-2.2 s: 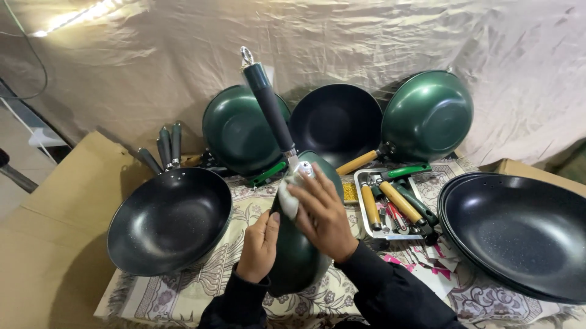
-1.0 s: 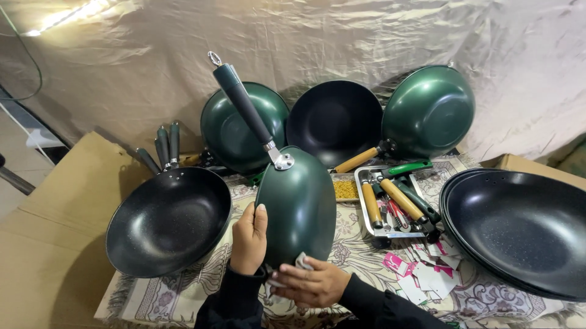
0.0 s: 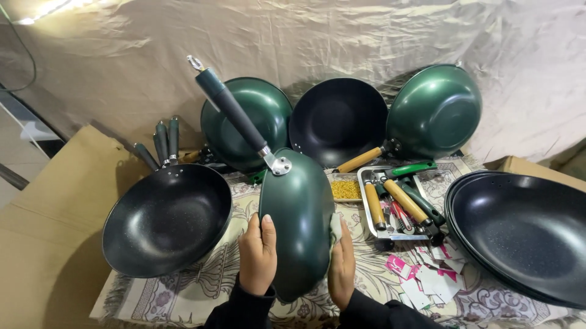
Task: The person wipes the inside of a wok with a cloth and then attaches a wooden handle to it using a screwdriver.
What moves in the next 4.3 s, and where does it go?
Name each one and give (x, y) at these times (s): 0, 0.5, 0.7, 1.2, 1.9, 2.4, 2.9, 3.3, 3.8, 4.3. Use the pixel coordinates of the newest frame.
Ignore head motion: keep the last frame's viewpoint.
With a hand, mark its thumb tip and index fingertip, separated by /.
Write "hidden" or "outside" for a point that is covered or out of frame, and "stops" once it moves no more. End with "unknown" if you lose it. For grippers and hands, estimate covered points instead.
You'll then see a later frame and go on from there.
green wok with dark grey handle: (296, 224) (305, 229) (306, 227) (300, 229) (299, 216) (294, 211) (295, 220) (305, 228) (302, 228) (309, 235)
pale wiping cloth: (335, 228) (316, 161) (327, 157) (332, 195) (340, 245) (309, 235) (298, 222) (319, 176) (317, 172) (298, 169)
left hand: (266, 219)/(266, 235) (279, 235)/(275, 222) (280, 240)/(280, 235) (274, 233)/(279, 224) (271, 202)/(259, 197) (273, 204)/(279, 212) (279, 223)/(282, 219) (286, 239)/(291, 247) (281, 242)/(281, 256) (290, 252)/(292, 258)
right hand: (339, 241)/(341, 219) (324, 165)/(313, 156) (332, 160)/(321, 159) (324, 199)/(315, 199) (347, 251)/(353, 239) (310, 255)/(306, 229) (303, 238)/(295, 214) (320, 183)/(313, 166) (320, 179)/(311, 165) (304, 169)/(293, 158)

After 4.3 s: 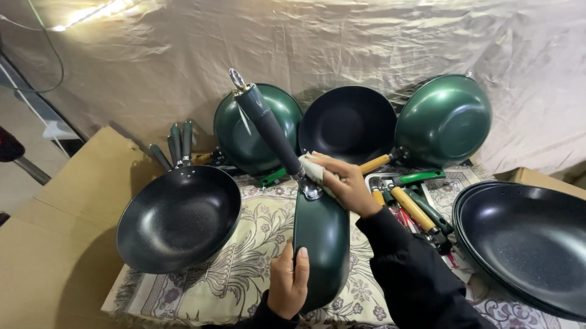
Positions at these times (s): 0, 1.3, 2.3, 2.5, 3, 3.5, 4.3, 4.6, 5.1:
green wok with dark grey handle: (321, 236) (313, 230) (331, 233) (325, 230) (313, 225) (313, 226) (326, 228) (327, 224) (330, 222)
pale wiping cloth: (313, 171) (341, 205) hidden hidden (338, 234) (344, 218) hidden hidden hidden
left hand: (303, 252)/(304, 258) (294, 246)/(301, 236) (313, 259)/(312, 254) (309, 247)/(311, 260) (298, 233)/(301, 247) (292, 233)/(295, 250) (315, 239)/(310, 217) (319, 238)/(318, 230) (312, 231)/(327, 225)
right hand: (319, 172)/(308, 161) (344, 215)/(342, 191) (346, 211)/(338, 213) (349, 223)/(341, 226) (340, 252)/(341, 222) (349, 226)/(340, 216) (348, 234)/(349, 215) (328, 274)/(344, 219) (335, 284)/(349, 223)

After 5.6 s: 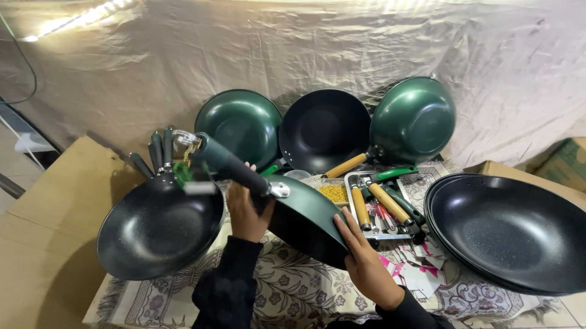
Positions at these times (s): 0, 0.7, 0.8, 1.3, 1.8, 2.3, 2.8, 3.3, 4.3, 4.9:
green wok with dark grey handle: (304, 219) (303, 222) (302, 219) (269, 193) (175, 204) (143, 217) (147, 227) (154, 229) (178, 220) (178, 220)
left hand: (273, 195)/(255, 179) (250, 228)/(237, 219) (247, 229)/(240, 223) (217, 233)/(195, 228) (137, 260)/(99, 249) (101, 264)/(67, 257) (104, 270)/(74, 265) (114, 269)/(85, 266) (259, 228)/(262, 215) (410, 230)/(412, 226)
right hand: (351, 255)/(335, 217) (351, 242)/(355, 228) (352, 242)/(355, 233) (327, 222)/(333, 228) (254, 220)/(260, 223) (216, 226)/(216, 210) (210, 230)/(217, 204) (213, 229)/(226, 205) (304, 253)/(302, 242) (488, 232)/(489, 223)

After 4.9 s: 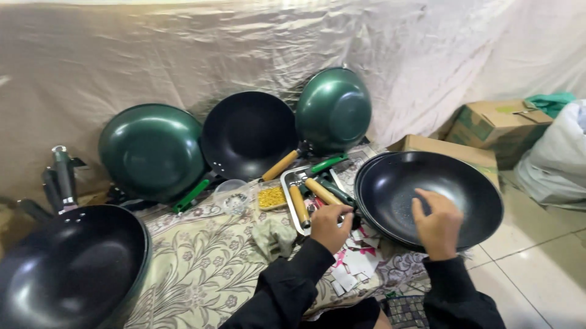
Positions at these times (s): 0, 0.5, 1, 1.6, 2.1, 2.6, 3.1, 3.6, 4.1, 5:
black wok without a handle: (430, 199) (448, 197) (458, 193) (507, 158) (351, 194) (262, 248) (255, 260) stops
left hand: (350, 215)/(351, 210) (394, 217)/(388, 212) (401, 217)/(399, 219) (387, 212)/(385, 198) (272, 209)/(260, 194) (203, 266)/(191, 250) (199, 275)/(186, 256) (194, 273)/(186, 252) (196, 260)/(188, 241) (201, 225)/(200, 229)
right hand: (417, 201)/(417, 192) (508, 217)/(530, 211) (530, 209)/(538, 202) (585, 207)/outside (431, 200)/(443, 193) (326, 240)/(331, 237) (319, 251)/(328, 256) (308, 224)/(307, 201) (303, 226)/(301, 205) (304, 232)/(300, 207)

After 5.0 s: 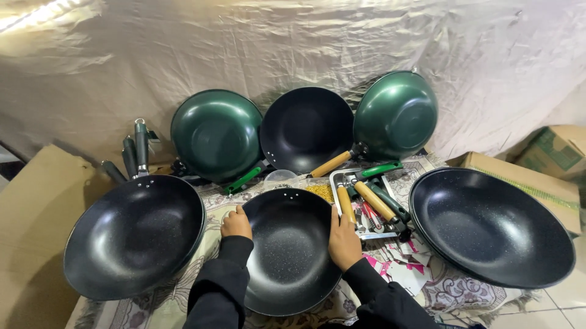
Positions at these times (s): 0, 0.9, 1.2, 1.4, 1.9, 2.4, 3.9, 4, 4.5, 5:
black wok without a handle: (285, 251) (275, 263) (274, 262) (275, 262) (272, 263) (270, 263) stops
left hand: (239, 208)/(238, 212) (246, 216)/(253, 199) (249, 212)/(255, 200) (250, 213)/(259, 201) (257, 210)/(262, 198) (268, 211)/(268, 195) (290, 213)/(286, 194) (305, 213)/(301, 199) (350, 225)/(345, 220) (347, 233)/(342, 229)
right hand: (336, 231)/(336, 206) (337, 240)/(342, 246) (333, 235)/(339, 237) (331, 233)/(330, 216) (333, 245)/(333, 219) (324, 250)/(324, 227) (306, 259)/(309, 235) (314, 249)/(317, 229) (366, 222)/(371, 205) (346, 219)/(355, 215)

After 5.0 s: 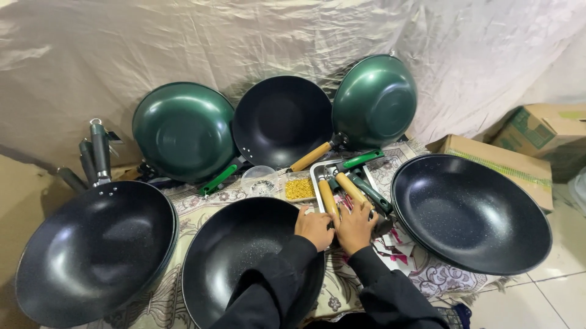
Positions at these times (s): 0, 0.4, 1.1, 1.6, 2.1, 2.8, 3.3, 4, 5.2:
wooden handle with metal bracket: (329, 201) (330, 200) (332, 201) (332, 199) (350, 182) (341, 181) (303, 178) (289, 190) (316, 205)
left hand: (335, 228)/(330, 223) (334, 231)/(330, 228) (335, 231)/(331, 227) (335, 237)/(334, 229) (336, 242)/(335, 230) (333, 222)/(335, 211) (309, 199)/(312, 197) (296, 210)/(287, 203) (279, 242)/(276, 229)
right hand: (334, 213)/(342, 208) (332, 213)/(345, 216) (337, 215)/(348, 220) (335, 215)/(348, 219) (351, 195)/(353, 203) (339, 196)/(349, 203) (311, 207)/(306, 216) (290, 232)/(293, 220) (296, 236)/(301, 222)

